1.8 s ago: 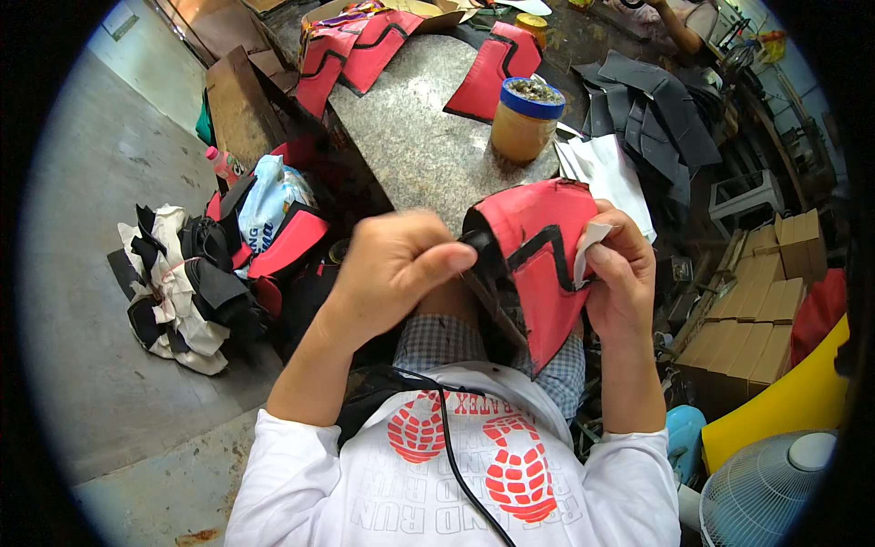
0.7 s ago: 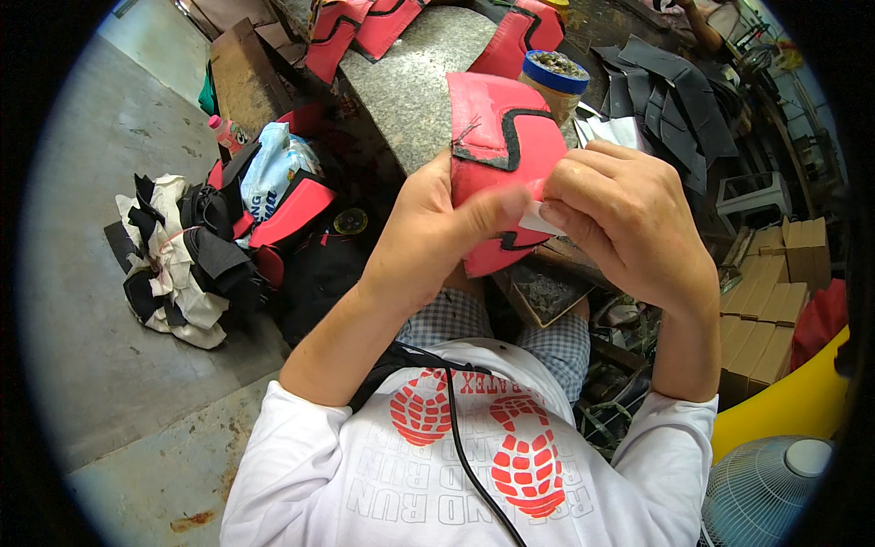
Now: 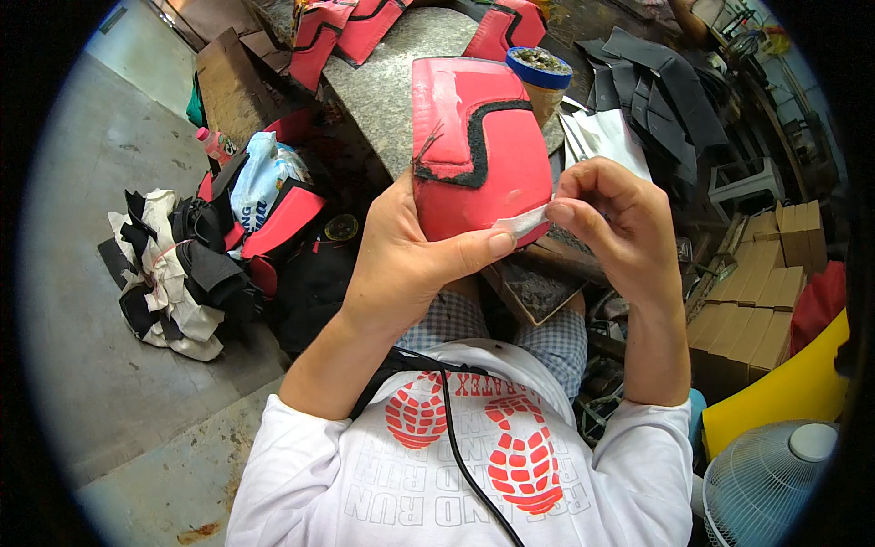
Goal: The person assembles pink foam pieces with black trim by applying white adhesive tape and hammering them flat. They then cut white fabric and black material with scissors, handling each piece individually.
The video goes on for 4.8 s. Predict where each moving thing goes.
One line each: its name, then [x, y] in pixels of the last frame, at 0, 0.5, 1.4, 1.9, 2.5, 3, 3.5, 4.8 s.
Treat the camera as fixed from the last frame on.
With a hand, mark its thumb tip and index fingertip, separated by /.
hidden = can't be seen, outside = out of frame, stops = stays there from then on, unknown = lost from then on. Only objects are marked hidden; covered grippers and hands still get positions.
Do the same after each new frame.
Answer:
pink foam piece with black trim: [485, 171] [512, 187] [446, 167] [444, 167] [468, 182] [462, 188] [464, 186] [446, 177]
white adhesive tape strip: [522, 222] [535, 260] [458, 170] [454, 166] [479, 178] [481, 185] [483, 180] [469, 179]
glue jar with blue rim: [537, 82] [537, 82] [571, 69] [581, 71] stops
hammer with wooden handle: [554, 254] [554, 254] [554, 254] [554, 254] [566, 150] [506, 177] [510, 164] [554, 244]
left hand: [519, 234]/[492, 157] [531, 270]/[512, 177] [433, 163]/[406, 116] [419, 149]/[398, 103] [441, 161]/[430, 135] [441, 158]/[432, 134] [438, 158]/[433, 134] [415, 160]/[411, 142]
right hand: [549, 210]/[559, 203] [541, 275]/[515, 218] [562, 75]/[589, 37] [564, 191]/[582, 154] [574, 206]/[579, 171] [522, 197]/[515, 163] [537, 189]/[531, 158] [563, 258]/[565, 223]

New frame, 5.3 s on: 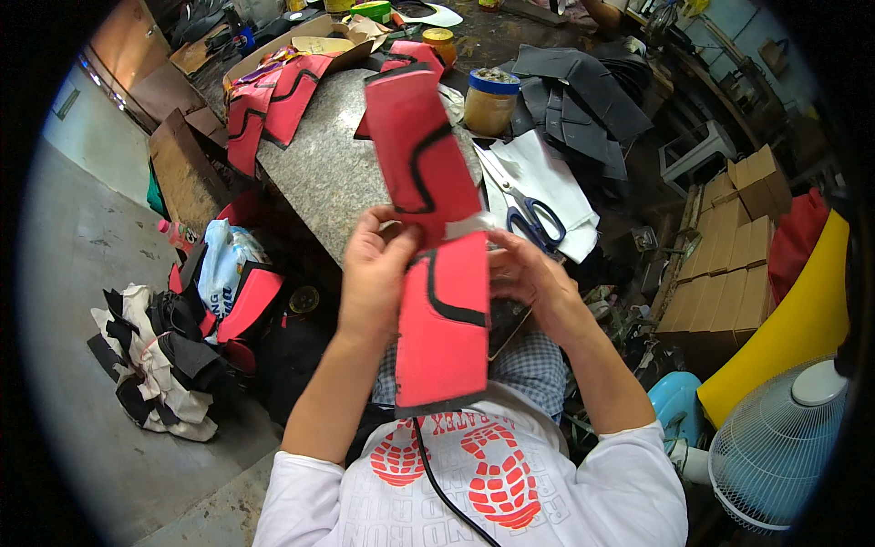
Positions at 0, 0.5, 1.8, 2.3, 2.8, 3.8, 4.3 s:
pink foam piece with black trim: [437, 235] [618, 26] hidden hidden hidden hidden hidden
blue-handled scissors: [520, 202] [520, 202] [583, 158] [579, 154] [538, 209] stops
left hand: [415, 227]/[405, 207] [410, 214]/[396, 182] [407, 209]/[401, 196] unknown
right hand: [525, 245]/[484, 231] [618, 54]/[637, 16] [590, 159]/[591, 184] [592, 133]/[585, 169] [556, 214]/[561, 190] [480, 104]/[481, 89] [492, 124]/[492, 127]

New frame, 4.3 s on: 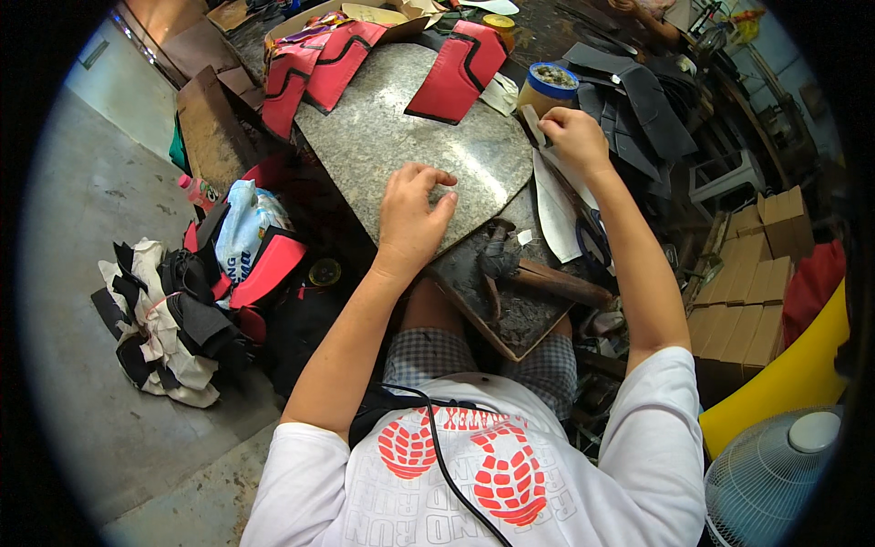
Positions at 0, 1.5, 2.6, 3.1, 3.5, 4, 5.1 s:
pink foam piece with black trim: [457, 72] [460, 120] [492, 59] stops
white adhesive tape strip: [533, 124] [546, 178] [444, 95] [512, 93] [407, 116] [399, 105] [509, 227]
pink foam piece with black trim: [286, 90] [286, 90] [293, 59] [303, 100] [314, 122] [364, 145] [459, 219]
multicoloured patterned cloth: [309, 30] [309, 30] [309, 30] [309, 30] [309, 30] [300, 54] [266, 147]
left hand: [450, 197]/[447, 184] [446, 135]/[445, 127] [318, 69]/[254, 56] [343, 130]/[302, 76] [356, 153]/[295, 127] [323, 87]/[325, 61] [376, 76]/[368, 43]
right hand: [545, 120]/[544, 123] [556, 184]/[549, 181] [448, 118]/[448, 111] [512, 103]/[514, 89] [417, 118]/[412, 117] [408, 104]/[401, 103] [518, 231]/[512, 218]

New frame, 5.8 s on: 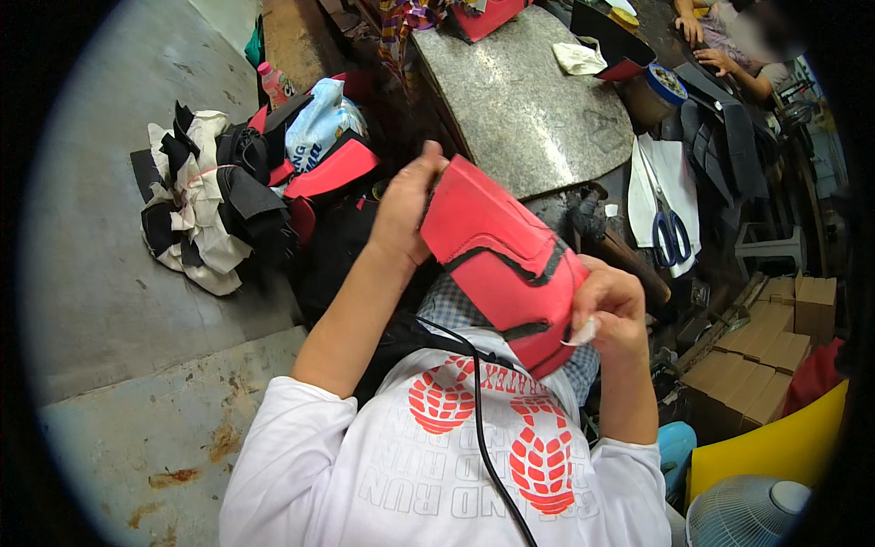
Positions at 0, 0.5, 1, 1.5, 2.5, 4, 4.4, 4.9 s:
hammer with wooden handle: [615, 249] [615, 249] [615, 249] [615, 249] [615, 249] [615, 249] [634, 216] [609, 133]
white adhesive tape strip: [584, 332] [518, 324] [558, 319] [581, 235] [542, 247] [587, 226] [536, 165] [541, 164]
pink foam piece with black trim: [509, 267] [523, 260] [531, 286] [503, 219] [508, 183] [587, 228] [523, 166] [525, 164]
left hand: [429, 145]/[447, 163] [476, 276]/[520, 204] [529, 333]/[539, 225] [509, 209]/[506, 180] [528, 248]/[490, 176] [563, 200]/[566, 156] [507, 130]/[503, 101] [513, 132]/[516, 105]
right hand: [580, 333]/[575, 320] [540, 323]/[541, 309] [549, 326]/[562, 308] [593, 241]/[590, 230] [560, 248]/[571, 250] [592, 231]/[597, 219] [634, 248]/[642, 226] [622, 196]/[631, 162]

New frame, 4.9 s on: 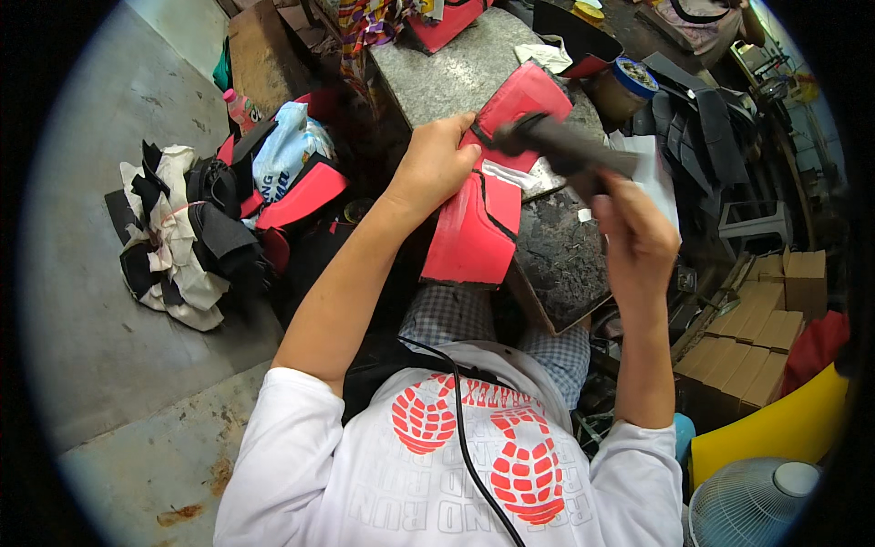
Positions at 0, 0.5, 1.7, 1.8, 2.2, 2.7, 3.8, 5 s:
hammer with wooden handle: [567, 148] [559, 157] [579, 252] [596, 267] stops
blue-handled scissors: [643, 214] [643, 214] [643, 214] [643, 214] [646, 225] [601, 338] [565, 323] [601, 217]
white adhesive tape strip: [509, 174] [513, 174] [499, 159] [515, 164] [542, 183] [535, 183] [499, 205] [510, 238]
pink foam piece with black trim: [492, 175] [492, 175] [485, 165] [496, 168] [519, 193] [514, 201] [481, 217] [493, 241]
left hand: [477, 143]/[479, 115] [476, 146]/[479, 125] [462, 143]/[461, 118] [470, 146]/[470, 120] [498, 173]/[490, 147] [496, 188]/[483, 148] [453, 208]/[442, 174] [465, 227]/[462, 202]
right hand: [593, 202]/[600, 166] [569, 185]/[570, 150] [589, 261]/[593, 239] [631, 246]/[643, 228] [642, 246]/[648, 223] [566, 335]/[582, 299] [543, 328]/[541, 310] [621, 259]/[640, 228]

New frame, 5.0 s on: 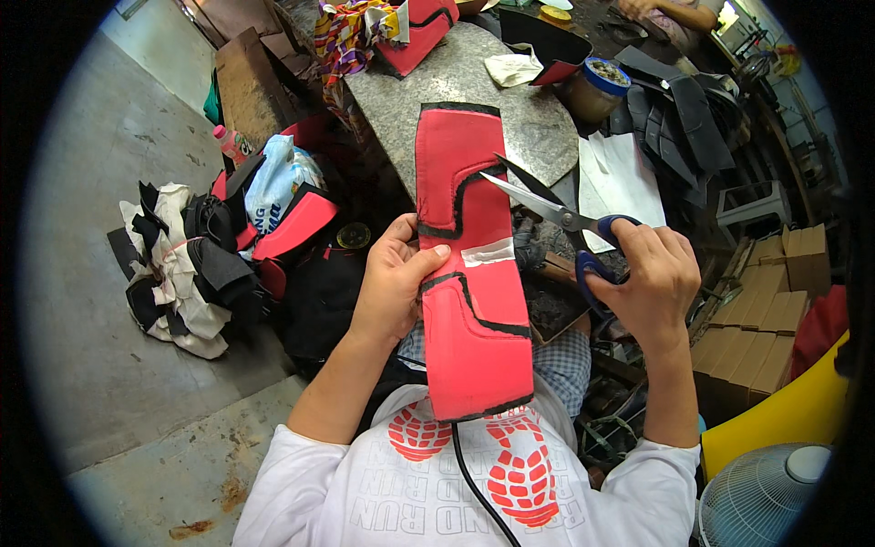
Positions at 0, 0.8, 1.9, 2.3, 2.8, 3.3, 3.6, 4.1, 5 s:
blue-handled scissors: [577, 223] hidden [608, 206] [662, 223] [647, 320] [653, 316] [646, 318] [625, 318] [594, 333]
white adhesive tape strip: [488, 253] [620, 106] hidden hidden hidden hidden hidden hidden hidden
pink foam piece with black trim: [472, 257] [608, 122] hidden hidden hidden hidden hidden hidden hidden
white fabric sheet: [619, 181] [619, 181] [619, 181] [619, 181] [619, 181] [625, 196] [630, 198] [618, 204] [603, 207]
left hand: [443, 246]/[440, 222] [500, 164]/[478, 134] [539, 187]/[539, 174] [598, 161]/[603, 156] [538, 145]/[553, 123] [575, 227]/[590, 221] [592, 232]/[595, 228] [593, 236]/[594, 197] [583, 276]/[579, 184]
right hand: [604, 263]/[618, 229] [637, 193]/[625, 152] [623, 245]/[628, 221] [661, 248]/[659, 236] [660, 330]/[639, 348] [681, 318]/[641, 354] [675, 326]/[620, 356] [635, 344]/[597, 348] [588, 367]/[572, 361]

